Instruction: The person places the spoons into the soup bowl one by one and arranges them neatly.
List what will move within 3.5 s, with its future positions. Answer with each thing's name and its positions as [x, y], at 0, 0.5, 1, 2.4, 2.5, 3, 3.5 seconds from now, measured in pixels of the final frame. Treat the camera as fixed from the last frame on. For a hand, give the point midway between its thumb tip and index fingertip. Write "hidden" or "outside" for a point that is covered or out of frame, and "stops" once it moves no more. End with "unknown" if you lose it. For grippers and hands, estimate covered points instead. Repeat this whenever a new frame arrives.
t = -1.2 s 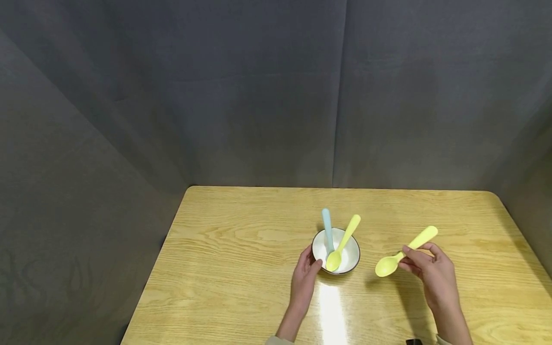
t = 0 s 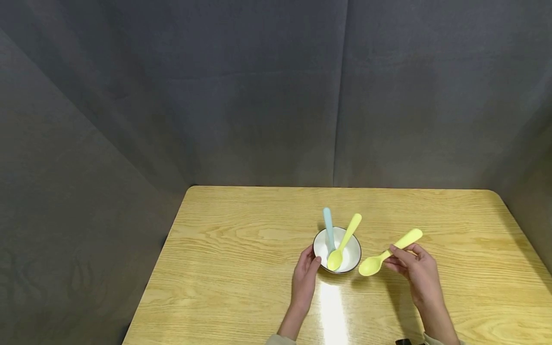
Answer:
yellow plastic spoon: [391, 252] [385, 250] [378, 251] [367, 251] stops
right hand: [385, 243] [379, 240] [373, 241] [363, 241] stops

